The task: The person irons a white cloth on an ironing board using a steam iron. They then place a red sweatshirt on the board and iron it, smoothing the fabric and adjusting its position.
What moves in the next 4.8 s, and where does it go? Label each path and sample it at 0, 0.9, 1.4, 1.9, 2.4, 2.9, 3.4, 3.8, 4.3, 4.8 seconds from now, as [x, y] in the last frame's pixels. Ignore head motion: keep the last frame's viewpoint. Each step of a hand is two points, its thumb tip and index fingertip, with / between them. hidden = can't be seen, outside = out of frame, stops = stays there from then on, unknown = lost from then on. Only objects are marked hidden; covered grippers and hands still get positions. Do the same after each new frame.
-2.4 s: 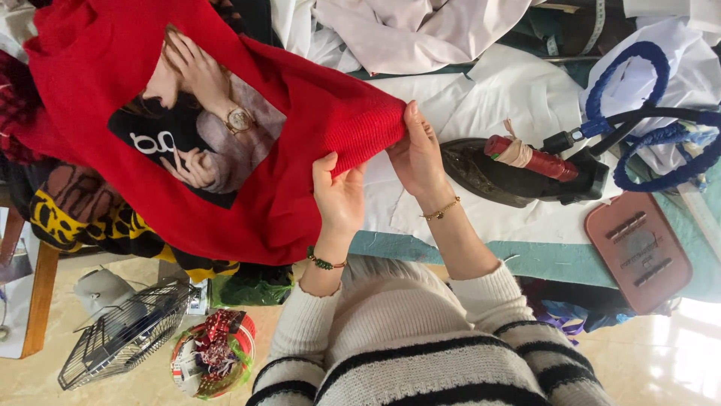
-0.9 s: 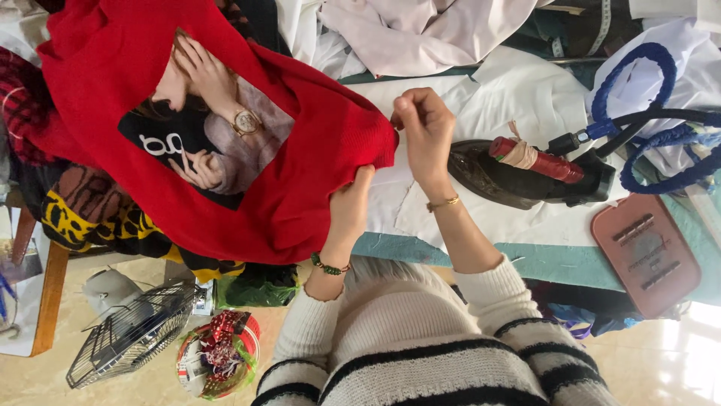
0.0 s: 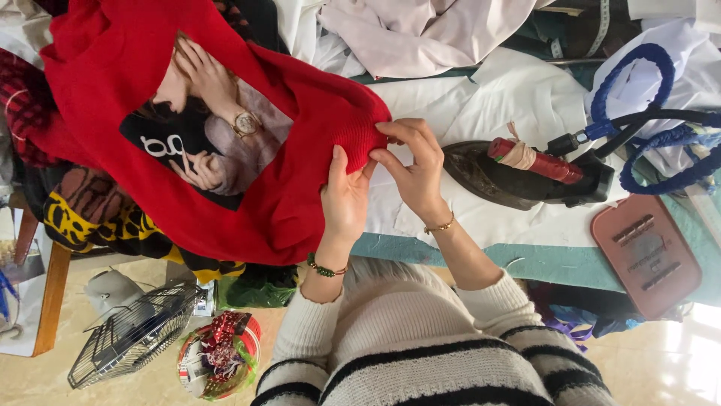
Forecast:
left hand: [340, 143]/[364, 129] [328, 140]/[360, 122] [364, 155]/[359, 140] [372, 141]/[357, 136] [373, 146]/[361, 140] [367, 163]/[365, 164] [375, 141]/[363, 142] [381, 156]/[376, 165] [387, 144]/[373, 154] [375, 158]/[378, 168]
right hand: [369, 150]/[380, 125] [372, 153]/[381, 144] [389, 148]/[392, 150] [376, 138]/[378, 130] [390, 128]/[384, 134] [396, 123]/[387, 129] [397, 123]/[387, 128] [403, 119]/[396, 117] [403, 120]/[404, 118] [413, 116]/[411, 113]

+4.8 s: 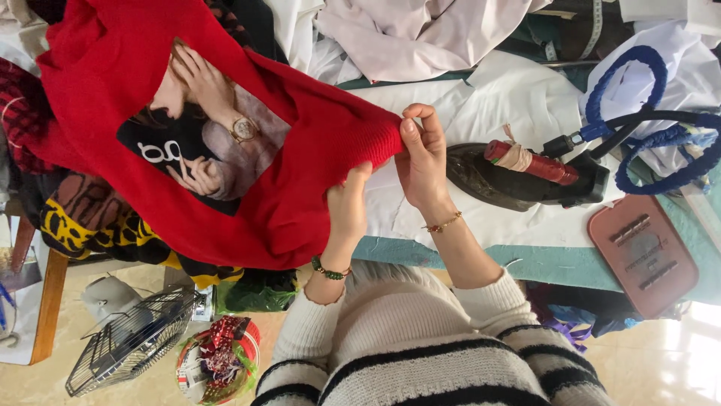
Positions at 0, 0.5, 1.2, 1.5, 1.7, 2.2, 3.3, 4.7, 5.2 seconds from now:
red sweatshirt with photo print: [207, 136] [206, 137] [205, 135] [205, 135] [205, 136] [205, 139] [212, 154] [151, 129] [131, 139]
left hand: [371, 163]/[374, 172] [361, 169]/[363, 174] [370, 174]/[373, 181] [367, 166]/[373, 170] [365, 165]/[370, 163] [358, 153]/[369, 147] [157, 218]/[150, 224] [241, 138]/[226, 127] [194, 148]/[202, 133]
right hand: [407, 121]/[406, 118] [407, 120]/[405, 118] [388, 112]/[386, 122] [431, 104]/[404, 132] [431, 114]/[408, 127] [403, 122]/[382, 114] [296, 100]/[296, 69] [295, 204]/[285, 193] [281, 181]/[280, 164]

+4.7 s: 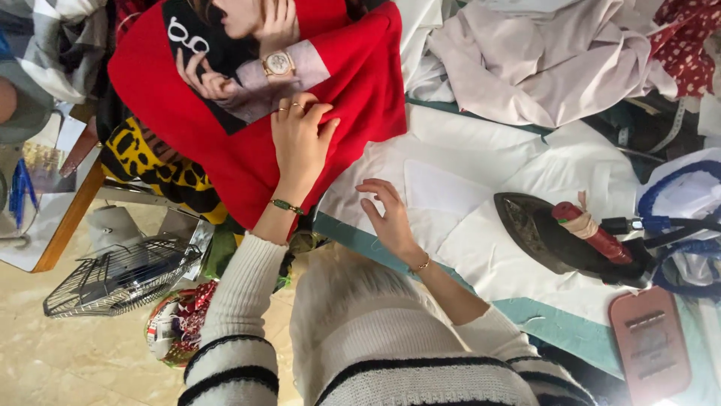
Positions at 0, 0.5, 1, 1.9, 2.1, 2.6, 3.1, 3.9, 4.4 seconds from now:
red sweatshirt with photo print: [261, 88] [258, 94] [263, 101] [268, 96] [267, 97] [299, 103] [297, 96] [283, 90] [293, 85]
left hand: [337, 124]/[329, 110] [310, 122]/[320, 110] [242, 164]/[223, 137] [171, 145]/[171, 140] [209, 140]/[201, 134] [243, 135]/[239, 127] [260, 145]/[268, 123] [247, 165]/[222, 126] [277, 148]/[236, 98]
right hand: [361, 201]/[357, 189] [356, 176]/[357, 159] [367, 178]/[368, 182] [374, 190]/[374, 193] [378, 187]/[375, 189] [450, 127]/[427, 124] [367, 186]/[376, 184] [359, 87]/[357, 84] [376, 84]/[370, 79]

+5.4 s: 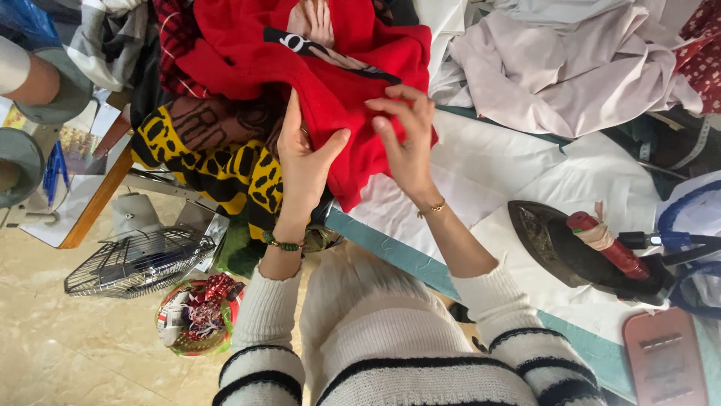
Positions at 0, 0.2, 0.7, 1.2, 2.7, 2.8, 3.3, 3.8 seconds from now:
red sweatshirt with photo print: [324, 70] [325, 72] [326, 73] [326, 74] [321, 79] [322, 79] [320, 78] [315, 94]
left hand: [350, 131]/[302, 76] [352, 131]/[306, 78] [343, 144]/[309, 88] [353, 137]/[312, 87] [340, 143]/[310, 99] [352, 141]/[317, 97] [334, 145]/[316, 107] [283, 162]/[238, 148]
right hand: [378, 116]/[372, 103] [365, 118]/[361, 113] [374, 109]/[368, 111] [371, 123]/[374, 111] [350, 135]/[359, 113] [348, 135]/[358, 114] [346, 129]/[352, 120] [372, 95]/[374, 75]

